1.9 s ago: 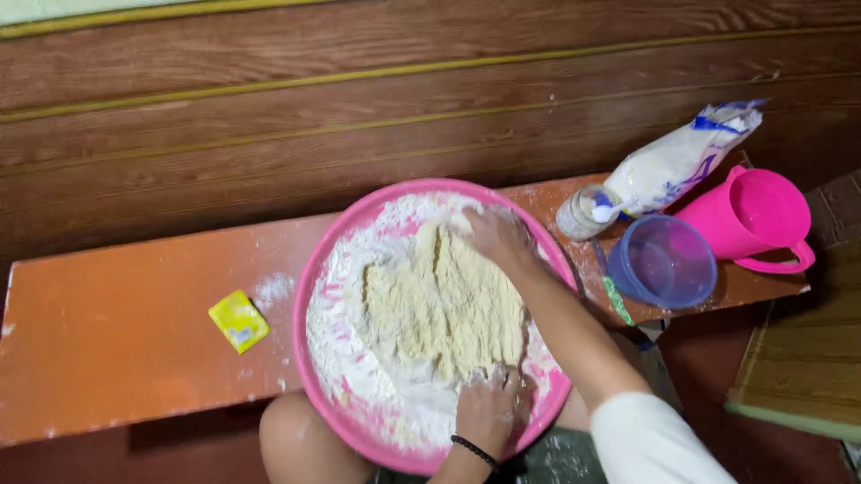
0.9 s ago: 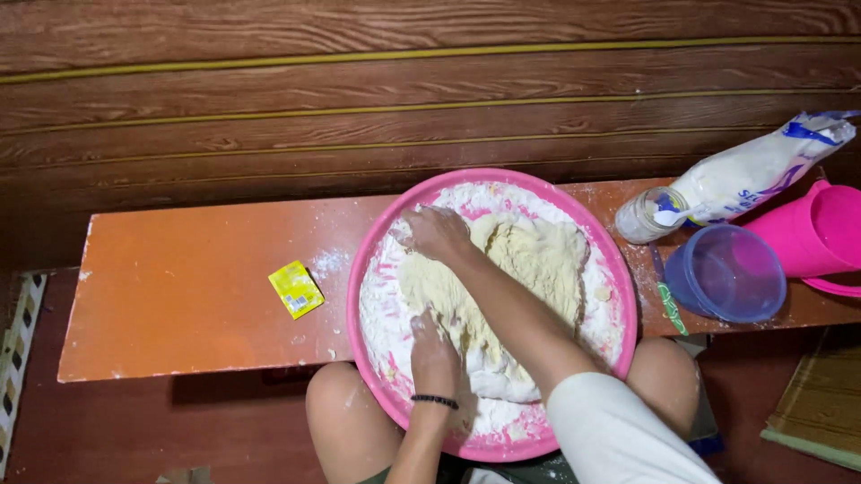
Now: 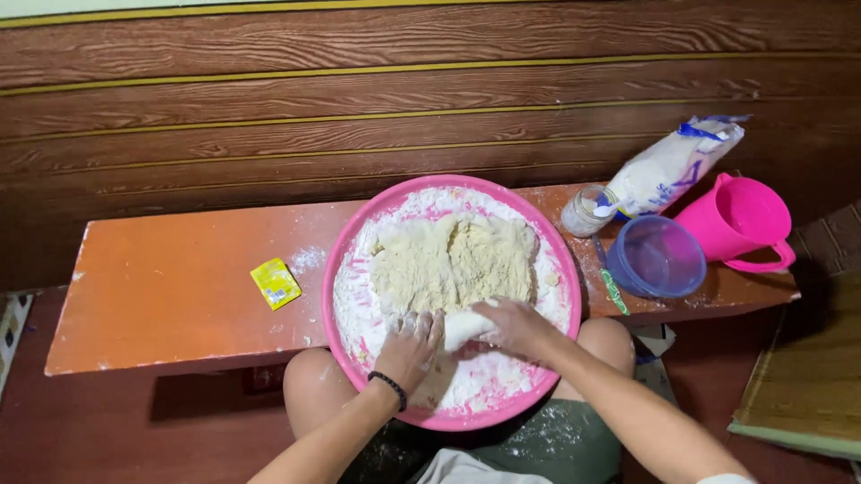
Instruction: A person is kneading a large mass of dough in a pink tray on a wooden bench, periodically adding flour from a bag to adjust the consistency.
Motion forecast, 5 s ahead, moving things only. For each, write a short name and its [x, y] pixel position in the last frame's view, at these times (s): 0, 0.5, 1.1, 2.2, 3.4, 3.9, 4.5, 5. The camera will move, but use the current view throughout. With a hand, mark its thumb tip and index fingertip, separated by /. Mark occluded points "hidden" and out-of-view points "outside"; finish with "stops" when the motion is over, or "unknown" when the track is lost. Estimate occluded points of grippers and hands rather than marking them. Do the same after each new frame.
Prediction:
pale yellow dough mass: [452, 276] [472, 271] [460, 257] [455, 262] [468, 287] [468, 280] [465, 286] [453, 284]
left hand: [431, 348]/[440, 316] [429, 302]/[425, 282] [413, 264]/[421, 229] [402, 283]/[394, 281] [451, 302]/[450, 257] [455, 260]/[459, 235] [433, 235]/[439, 210] [458, 320]/[458, 276]
right hand: [480, 341]/[469, 314] [508, 289]/[500, 253] [471, 264]/[485, 245] [504, 288]/[508, 248] [482, 267]/[489, 246] [458, 258]/[469, 242] [474, 318]/[481, 292] [442, 236]/[452, 221]

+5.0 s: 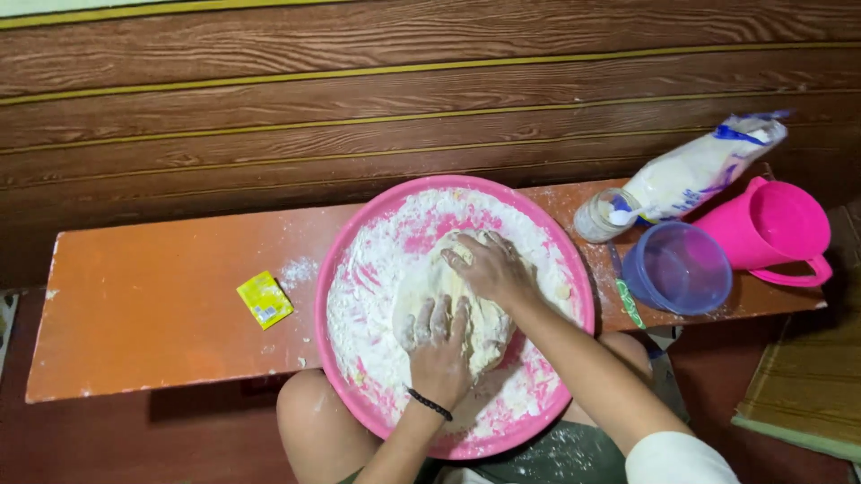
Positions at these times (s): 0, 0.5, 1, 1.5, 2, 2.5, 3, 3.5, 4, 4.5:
pale yellow dough mass: [457, 307] [458, 301] [457, 303] [454, 294] [456, 298] [459, 311] [464, 309] [454, 313] [460, 294] [474, 261]
left hand: [464, 346]/[462, 300] [446, 357]/[463, 328] [438, 396]/[480, 335] [455, 352]/[476, 308] [465, 369]/[483, 345] [438, 407]/[450, 374] [408, 339]/[402, 311] [409, 412]/[402, 355] [412, 376]/[433, 327] [440, 294]/[428, 244]
right hand: [444, 255]/[454, 233] [430, 239]/[432, 218] [474, 229]/[472, 215] [473, 289]/[505, 249] [475, 262]/[485, 229] [504, 276]/[497, 235] [397, 278]/[407, 267] [382, 246]/[392, 238] [463, 397]/[459, 344] [504, 282]/[497, 225]

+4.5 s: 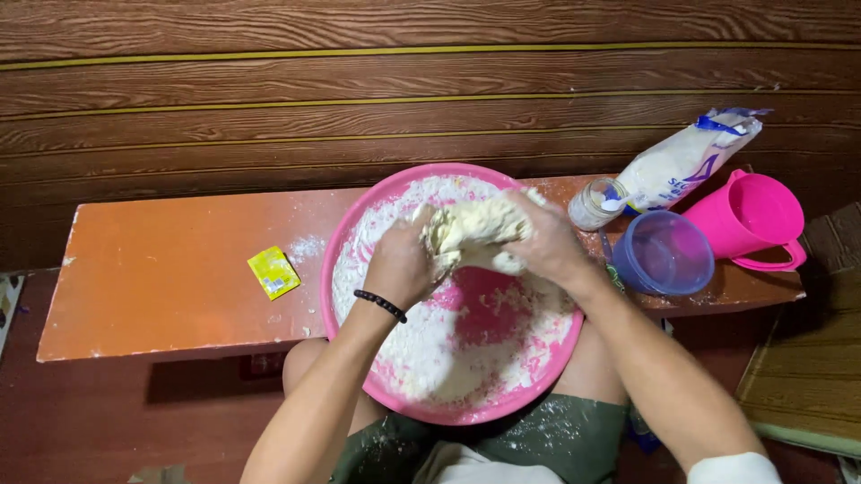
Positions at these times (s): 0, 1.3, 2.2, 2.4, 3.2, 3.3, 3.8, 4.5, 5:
pale yellow dough mass: [474, 231] [450, 307] [459, 290] [458, 279] [470, 268] [460, 280] [467, 311] [452, 293] [452, 270]
left hand: [441, 262]/[431, 215] [438, 387]/[446, 343] [451, 262]/[437, 244] [446, 238]/[434, 225] [448, 278]/[448, 257] [448, 333]/[451, 297] [449, 307]/[447, 272] [406, 307]/[417, 268] [391, 248]/[401, 231]
right hand: [501, 251]/[496, 198] [449, 290]/[458, 261] [461, 277]/[465, 249] [466, 253]/[471, 232] [487, 293]/[492, 267] [501, 302]/[496, 281] [489, 309]/[477, 294] [488, 265]/[483, 252] [493, 224]/[489, 217]

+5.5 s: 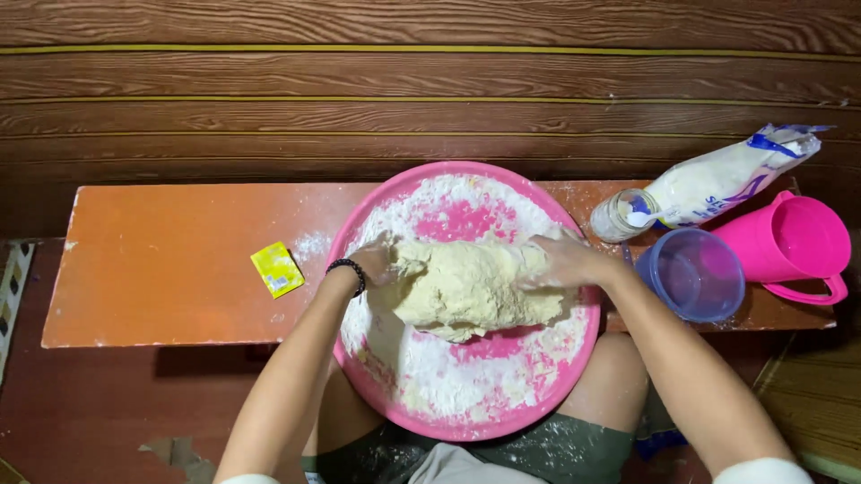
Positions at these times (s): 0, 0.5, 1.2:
pale yellow dough mass: [468, 285] [476, 261] [475, 272]
left hand: [402, 281]/[388, 247] [420, 272]/[403, 234] [469, 270]/[464, 230]
right hand: [517, 291]/[528, 249] [516, 276]/[536, 232] [483, 274]/[490, 243]

